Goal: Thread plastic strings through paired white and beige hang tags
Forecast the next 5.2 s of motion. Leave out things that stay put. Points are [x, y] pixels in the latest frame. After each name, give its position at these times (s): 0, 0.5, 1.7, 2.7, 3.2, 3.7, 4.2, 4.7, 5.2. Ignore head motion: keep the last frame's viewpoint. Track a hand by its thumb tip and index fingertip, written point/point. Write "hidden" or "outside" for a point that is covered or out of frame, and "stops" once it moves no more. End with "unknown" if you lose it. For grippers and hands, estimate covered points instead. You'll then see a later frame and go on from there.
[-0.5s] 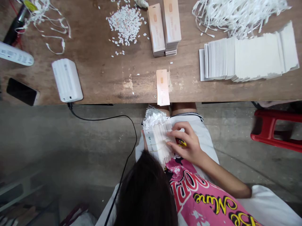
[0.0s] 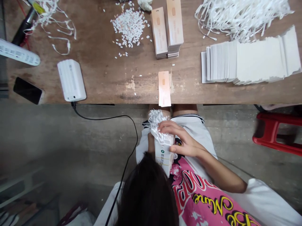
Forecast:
bundle of white hang tags with strings: [162, 146] [164, 140] [163, 127] [158, 131] [158, 130] [158, 131] [155, 128] [154, 126] [154, 123]
right hand: [168, 151]/[158, 136] [172, 134]/[165, 125] [174, 110]/[167, 108] [166, 125]/[168, 121] [164, 130]/[166, 136] [169, 127]/[170, 133] [171, 136]/[171, 136] [164, 132]/[155, 123] [163, 128]/[161, 123]

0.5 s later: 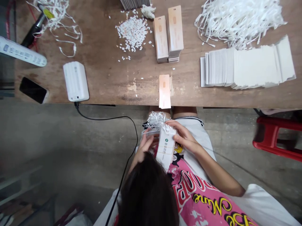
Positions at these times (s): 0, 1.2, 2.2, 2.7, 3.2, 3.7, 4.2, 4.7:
bundle of white hang tags with strings: [163, 141] [163, 128] [158, 132] [158, 131] [158, 132] [155, 129] [154, 127] [154, 124]
left hand: [152, 134]/[153, 129] [154, 128]/[153, 116] [147, 129]/[146, 125] [154, 135]/[147, 131] [153, 134]/[148, 130] [138, 124]/[142, 127] [150, 133]/[139, 120] [154, 139]/[143, 117]
right hand: [172, 135]/[165, 126] [174, 112]/[167, 110] [166, 126]/[168, 123] [164, 132]/[165, 137] [169, 129]/[170, 135] [171, 137]/[170, 138] [164, 134]/[155, 124] [163, 129]/[161, 124]

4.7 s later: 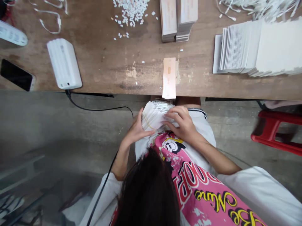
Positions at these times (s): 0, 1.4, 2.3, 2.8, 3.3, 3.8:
bundle of white hang tags with strings: [156, 116] [160, 118] [160, 118] [154, 123] [157, 131] [163, 137]
left hand: [155, 132]/[143, 108] [161, 135]/[151, 111] [166, 140]/[151, 114] [149, 138]/[146, 116] unknown
right hand: [165, 122]/[163, 116] [169, 116]/[169, 118] [160, 125]/[163, 128] [178, 124]/[179, 131] [174, 132]/[162, 126] [169, 128]/[165, 124]

